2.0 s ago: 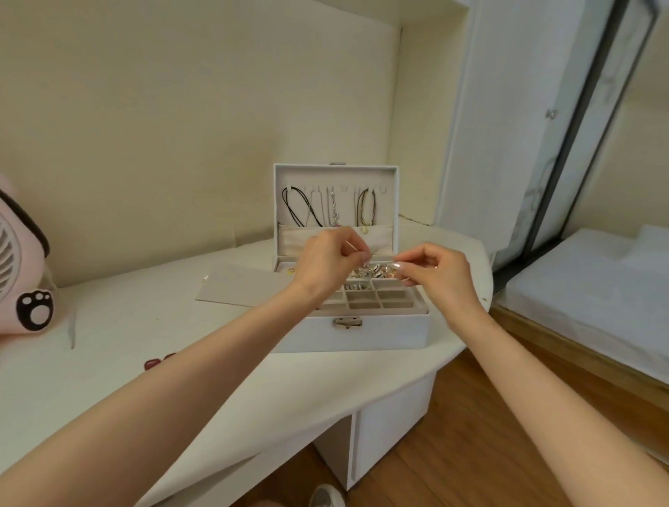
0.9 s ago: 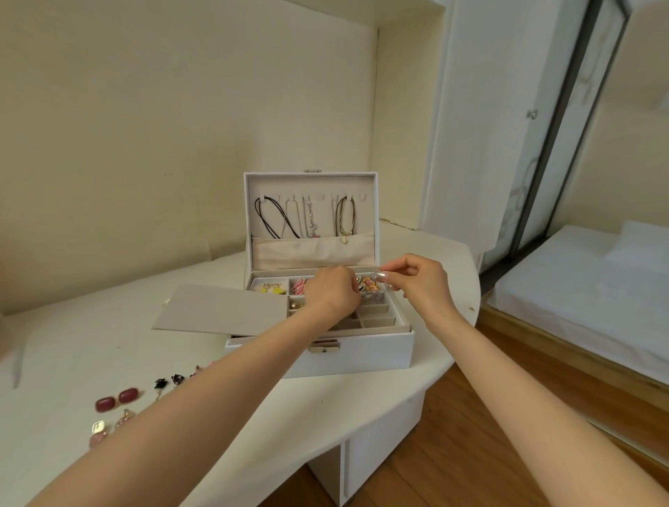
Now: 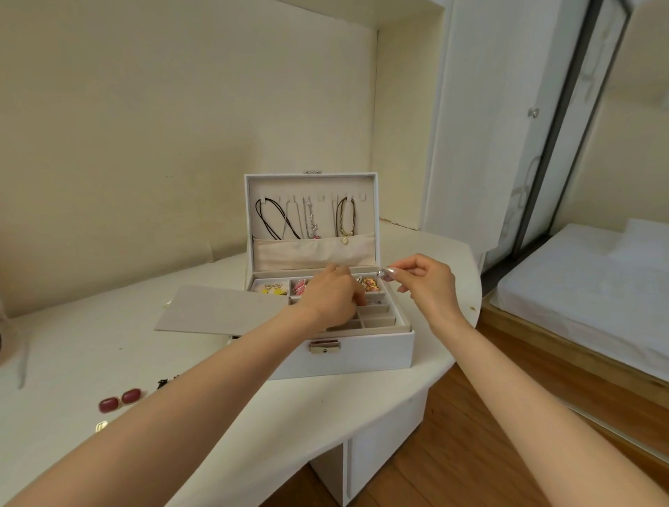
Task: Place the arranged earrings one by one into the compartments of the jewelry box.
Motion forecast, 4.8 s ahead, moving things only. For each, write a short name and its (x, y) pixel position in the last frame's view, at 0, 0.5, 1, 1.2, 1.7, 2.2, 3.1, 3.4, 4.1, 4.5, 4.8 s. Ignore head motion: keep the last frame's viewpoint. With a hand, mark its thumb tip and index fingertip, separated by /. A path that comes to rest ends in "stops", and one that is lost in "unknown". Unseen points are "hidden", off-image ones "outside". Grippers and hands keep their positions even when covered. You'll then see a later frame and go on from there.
small silver earring: (385, 274) (373, 295) (376, 301) (373, 302) (366, 304) stops
pearl heart earring: hidden hidden hidden hidden (156, 451) (155, 446) (273, 332) (298, 309) (301, 317) (302, 317) (297, 322)
pearl heart earring: hidden hidden hidden hidden (173, 442) (174, 438) (292, 329) (318, 307) (311, 317) stops
left hand: (352, 293)/(366, 295) (327, 277)/(340, 277) (331, 284)/(347, 280) (324, 287)/(339, 283) (192, 384)/(194, 384) (176, 421)/(175, 410) (274, 321)/(277, 315) (299, 301)/(305, 297) (300, 307)/(306, 302) (301, 300)/(307, 295) (288, 288)/(291, 284)
right hand: (389, 269)/(390, 269) (371, 291)/(372, 292) (395, 287)/(373, 298) (391, 276)/(369, 282) (237, 380)/(228, 374) (171, 412)/(166, 409) (296, 318)/(298, 315) (322, 303)/(326, 298) (312, 314)/(314, 308) (309, 315)/(306, 313) (310, 309)/(311, 305)

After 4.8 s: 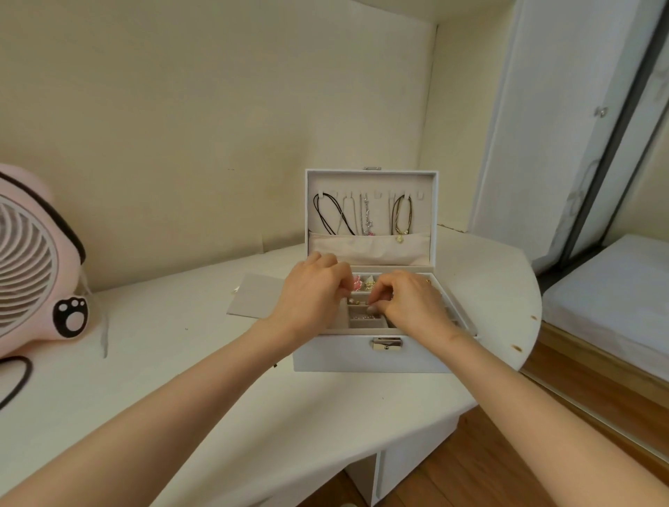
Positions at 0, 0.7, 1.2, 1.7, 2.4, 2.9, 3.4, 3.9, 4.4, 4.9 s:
pink and black bow earring: (258, 364) (258, 364) (268, 377) (277, 390) (270, 389) (314, 378) (392, 310) (393, 314) stops
pink and black bow earring: (271, 360) (271, 360) (273, 365) (283, 393) (288, 404) (327, 367) (408, 304) (407, 312) stops
left hand: (349, 282)/(352, 279) (249, 362)/(253, 367) (258, 371)/(278, 363) (276, 384)/(298, 386) (281, 388)/(289, 381) (320, 360)/(324, 349) (394, 298)/(391, 294) (390, 307)/(394, 301) (390, 293)/(398, 290) (373, 291)/(378, 290)
right hand: (367, 305)/(369, 302) (315, 364)/(308, 367) (305, 389)/(297, 393) (307, 386)/(300, 386) (291, 399)/(297, 396) (330, 363)/(331, 363) (410, 300)/(411, 297) (411, 309)/(409, 303) (404, 308)/(401, 305) (399, 306)/(396, 307)

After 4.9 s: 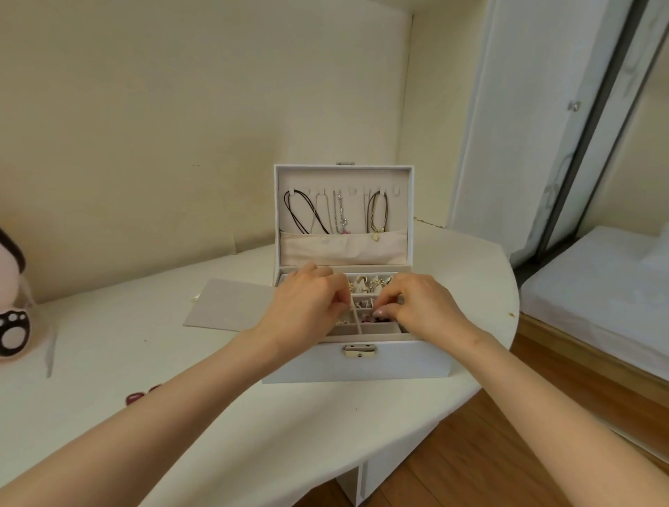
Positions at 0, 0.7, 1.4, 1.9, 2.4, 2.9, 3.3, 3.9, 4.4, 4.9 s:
black flower dangle earring: hidden (184, 404) (184, 404) (215, 386) (338, 329) (418, 291) (409, 312) (410, 316) (381, 315) (350, 315)
black flower dangle earring: (186, 390) (186, 390) (186, 390) (223, 407) (377, 323) (435, 296) (420, 301) (416, 315) (414, 321) (413, 315)
left hand: (346, 294)/(351, 293) (304, 300)/(296, 301) (204, 359)/(207, 338) (222, 365)/(221, 362) (343, 318)/(348, 315) (417, 284)/(419, 283) (405, 296)/(401, 292) (385, 301)/(411, 309) (385, 300)/(409, 297) (388, 301)/(411, 295)
right hand: (374, 308)/(371, 310) (309, 306)/(303, 308) (205, 381)/(190, 365) (231, 386)/(232, 385) (380, 312)/(381, 316) (433, 287)/(433, 290) (416, 292)/(418, 293) (423, 293)/(414, 292) (403, 324)/(409, 321) (405, 310)/(406, 313)

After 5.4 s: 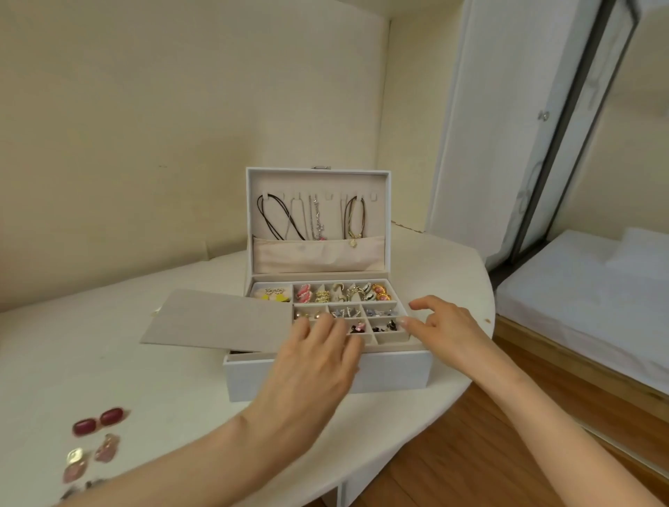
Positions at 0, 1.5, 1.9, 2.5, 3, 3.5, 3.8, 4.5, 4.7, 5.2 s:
dark red stud earring: (85, 426) (85, 426) (85, 426) (93, 428) (212, 325) (227, 328) (222, 340) (216, 343) stops
dark red stud earring: (112, 416) (112, 416) (112, 416) (113, 417) (244, 330) (242, 325) (245, 336) (235, 341) stops
pink and gold drop earring: (107, 448) (107, 448) (107, 448) (107, 448) (107, 448) (107, 448) (107, 448) (107, 448) (107, 448) (96, 460)
left hand: (342, 380)/(341, 357) (164, 413)/(152, 402) (75, 429)/(74, 410) (100, 427)/(87, 425) (220, 324)/(212, 318) (220, 315)/(230, 320) (222, 313)/(229, 312) (140, 359)/(126, 362) (114, 408)/(104, 403) (101, 449)/(71, 448)
right hand: (398, 313)/(406, 299) (186, 408)/(180, 403) (130, 423)/(118, 407) (118, 406)/(125, 403) (245, 331)/(252, 338) (244, 324)/(250, 327) (257, 326)/(249, 334) (204, 341)/(208, 343) (143, 418)/(143, 424) (102, 440)/(88, 440)

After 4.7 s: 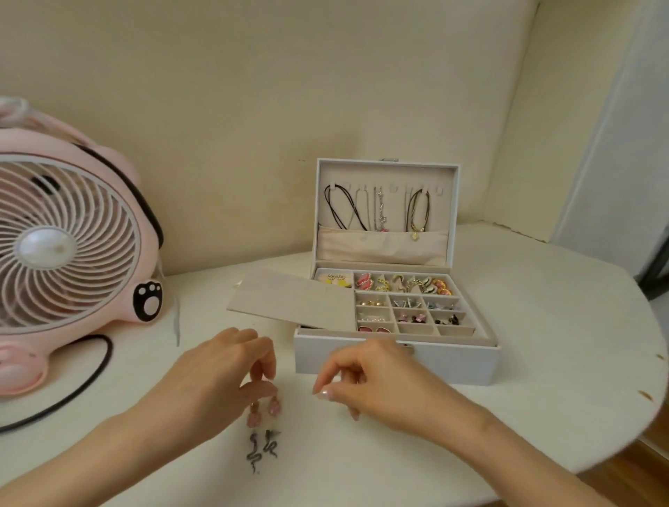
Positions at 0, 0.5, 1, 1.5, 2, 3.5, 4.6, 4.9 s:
pink and gold drop earring: (254, 415) (252, 416) (289, 389) (390, 328) (409, 326) stops
pink and gold drop earring: (274, 406) (269, 412) (304, 396) (426, 351) (450, 325) (423, 331) stops
dark snake earring: (254, 453) (254, 453) (254, 453) (254, 453) (254, 453) (254, 453) (356, 400) (439, 344)
dark snake earring: (272, 443) (272, 443) (272, 443) (272, 443) (272, 443) (272, 443) (386, 374) (454, 323)
left hand: (290, 371)/(283, 365) (271, 404)/(255, 397) (292, 384)/(278, 382) (405, 317)/(395, 314) (419, 322)/(414, 321) (310, 361)/(297, 360) (369, 377)/(362, 376) (454, 329)/(447, 326)
right hand: (315, 386)/(313, 390) (274, 396)/(262, 394) (301, 386)/(300, 385) (426, 352)/(434, 358) (456, 326)/(465, 330) (353, 404)/(350, 404) (385, 373)/(384, 366) (456, 321)/(456, 314)

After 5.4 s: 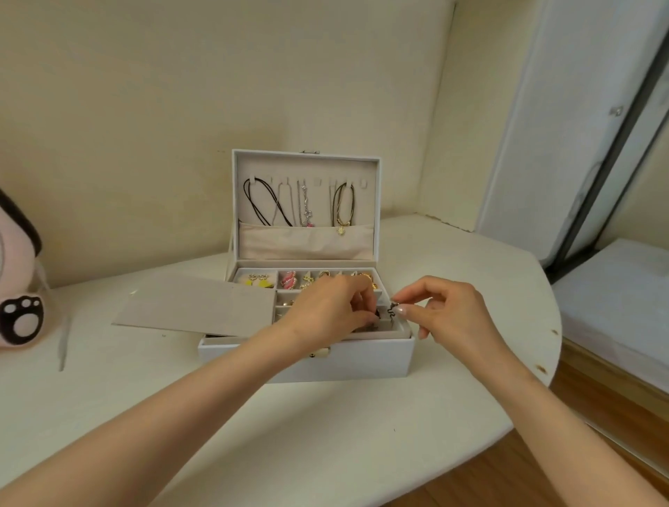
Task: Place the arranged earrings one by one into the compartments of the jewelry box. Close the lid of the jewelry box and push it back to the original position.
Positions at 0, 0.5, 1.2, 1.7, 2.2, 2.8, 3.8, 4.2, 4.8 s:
white jewelry box: (307, 285) (307, 285) (307, 285) (307, 285) (307, 285) (307, 285) (312, 297) (311, 317) (308, 308)
beige inner cover flap: (199, 305) (199, 305) (199, 305) (199, 305) (331, 291) (335, 314) (335, 313) hidden hidden
dark snake earring: (374, 320) (356, 326) hidden hidden hidden hidden hidden hidden hidden
dark snake earring: (394, 310) (386, 315) (379, 326) hidden hidden hidden hidden hidden hidden
left hand: (375, 314)/(372, 310) (359, 312)/(364, 311) (305, 314)/(307, 318) (212, 413)/(191, 380) (284, 406)/(281, 339) (290, 324)/(291, 302) (187, 209)/(230, 219) (231, 283)/(238, 265) (233, 328)/(226, 306)
right hand: (396, 310)/(396, 303) (387, 309)/(382, 308) (415, 310)/(375, 318) (413, 309)/(386, 309) (423, 313)/(415, 274) (415, 315)/(373, 298) (427, 215)/(391, 225) (390, 293)/(395, 268) (370, 307)/(417, 292)

